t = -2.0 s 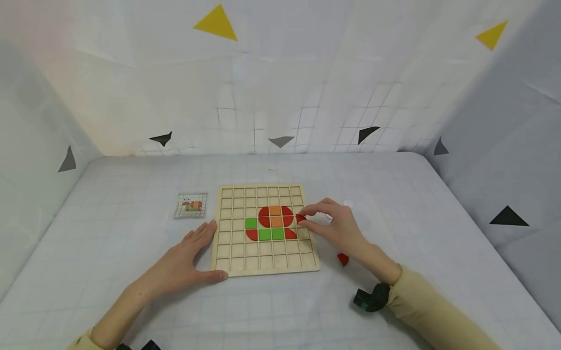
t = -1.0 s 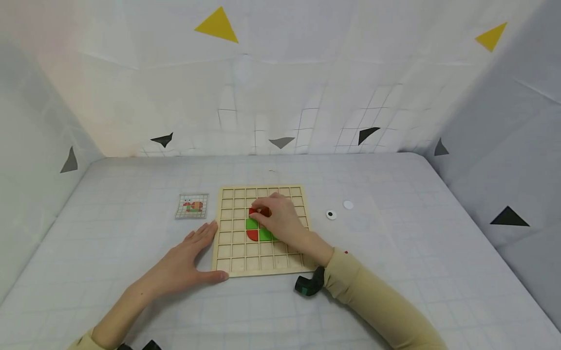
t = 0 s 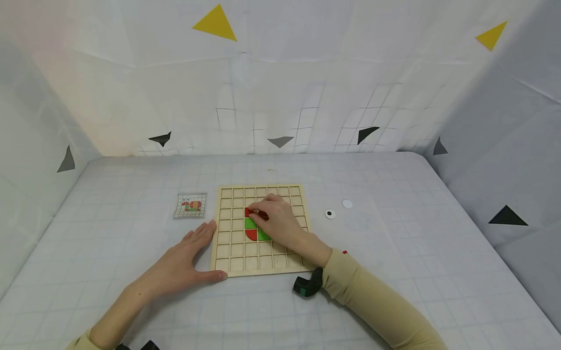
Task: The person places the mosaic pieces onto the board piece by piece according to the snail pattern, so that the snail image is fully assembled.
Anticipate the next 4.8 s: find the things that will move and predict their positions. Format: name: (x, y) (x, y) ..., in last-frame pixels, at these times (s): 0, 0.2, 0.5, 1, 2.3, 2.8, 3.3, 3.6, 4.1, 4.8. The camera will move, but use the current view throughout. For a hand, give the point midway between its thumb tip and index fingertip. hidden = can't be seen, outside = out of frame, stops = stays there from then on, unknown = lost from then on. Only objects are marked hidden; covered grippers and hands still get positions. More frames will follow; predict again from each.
red quarter-circle mosaic piece: (345, 253) (345, 253) (345, 253) (345, 253) (334, 238) (337, 237) (335, 237) (332, 237) (327, 228) (264, 209)
right hand: (254, 212) (254, 212) (265, 205) (320, 223) (342, 236) (344, 234) (341, 236) (340, 237) (336, 228) (272, 209)

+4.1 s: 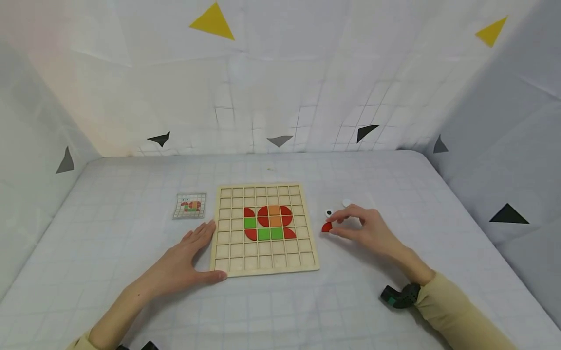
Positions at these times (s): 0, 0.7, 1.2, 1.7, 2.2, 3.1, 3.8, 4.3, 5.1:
red quarter-circle mosaic piece: (327, 227) (263, 209) (236, 208) (238, 213) stops
right hand: (336, 227) (272, 208) (244, 206) (244, 212) (244, 212) (291, 204) (334, 211) stops

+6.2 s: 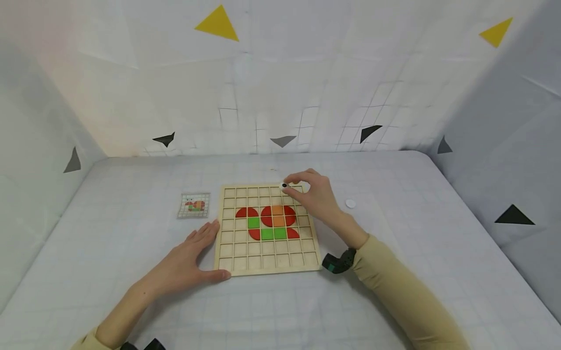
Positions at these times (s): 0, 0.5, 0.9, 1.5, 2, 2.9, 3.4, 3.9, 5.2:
round white eye piece: (284, 186) (255, 191) (253, 199) stops
right hand: (290, 186) (259, 191) (257, 200) (257, 201) (283, 188) (355, 202) (358, 198) (360, 200) (351, 205)

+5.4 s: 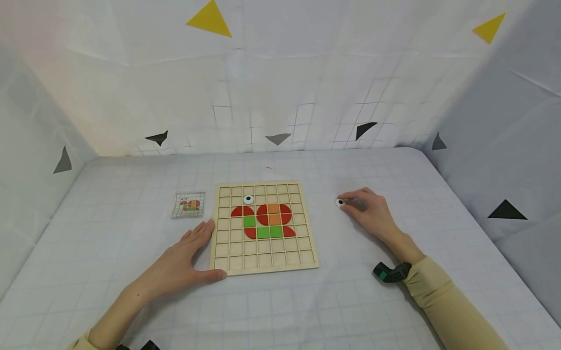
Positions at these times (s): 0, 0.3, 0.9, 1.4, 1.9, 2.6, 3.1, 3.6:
round white eye piece: (340, 202) (333, 197) (251, 191) (237, 198) stops
right hand: (347, 203) (338, 196) (256, 191) (240, 198) (240, 200) (294, 196) (354, 209) (361, 211)

